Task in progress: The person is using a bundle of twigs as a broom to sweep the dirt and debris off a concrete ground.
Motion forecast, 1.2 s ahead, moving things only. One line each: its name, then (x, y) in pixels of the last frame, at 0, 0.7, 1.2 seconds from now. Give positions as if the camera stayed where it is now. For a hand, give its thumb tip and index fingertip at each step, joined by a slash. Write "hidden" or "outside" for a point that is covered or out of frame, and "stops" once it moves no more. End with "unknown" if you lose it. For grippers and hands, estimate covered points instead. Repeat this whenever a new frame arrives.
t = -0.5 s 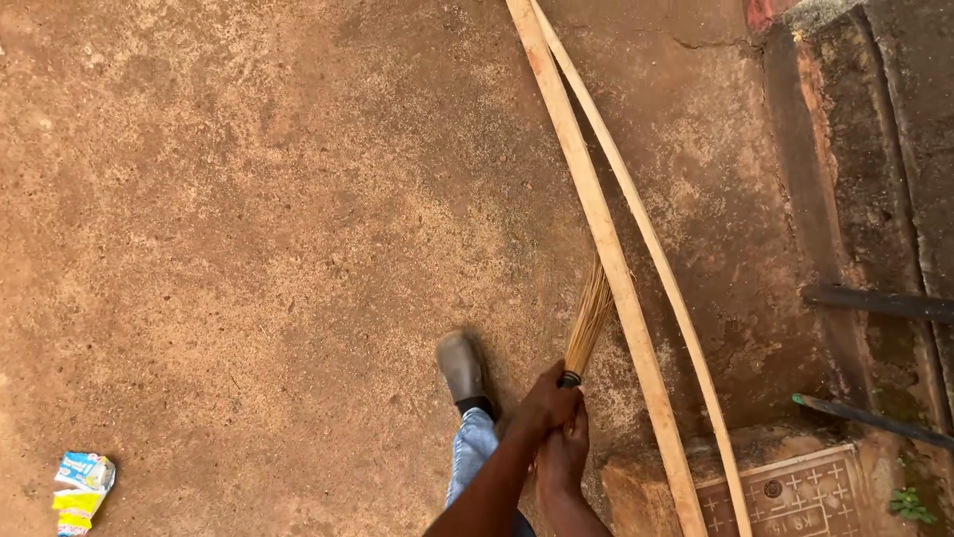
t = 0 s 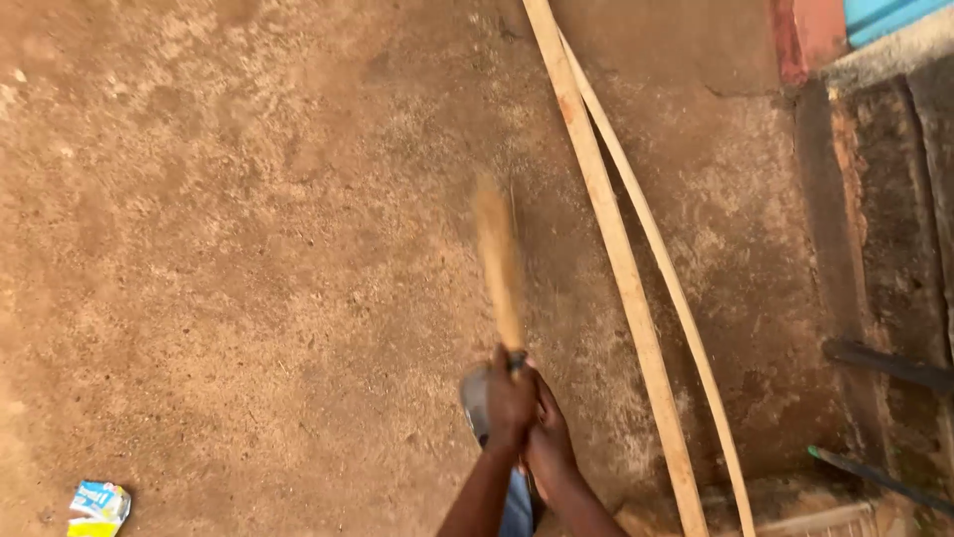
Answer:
twig bundle broom: (502, 280) (555, 281) (379, 294)
left hand: (529, 366)/(502, 347) (549, 351)/(529, 325) (459, 325)/(432, 332)
right hand: (516, 407)/(527, 369) (537, 377)/(552, 359) (478, 366)/(470, 333)

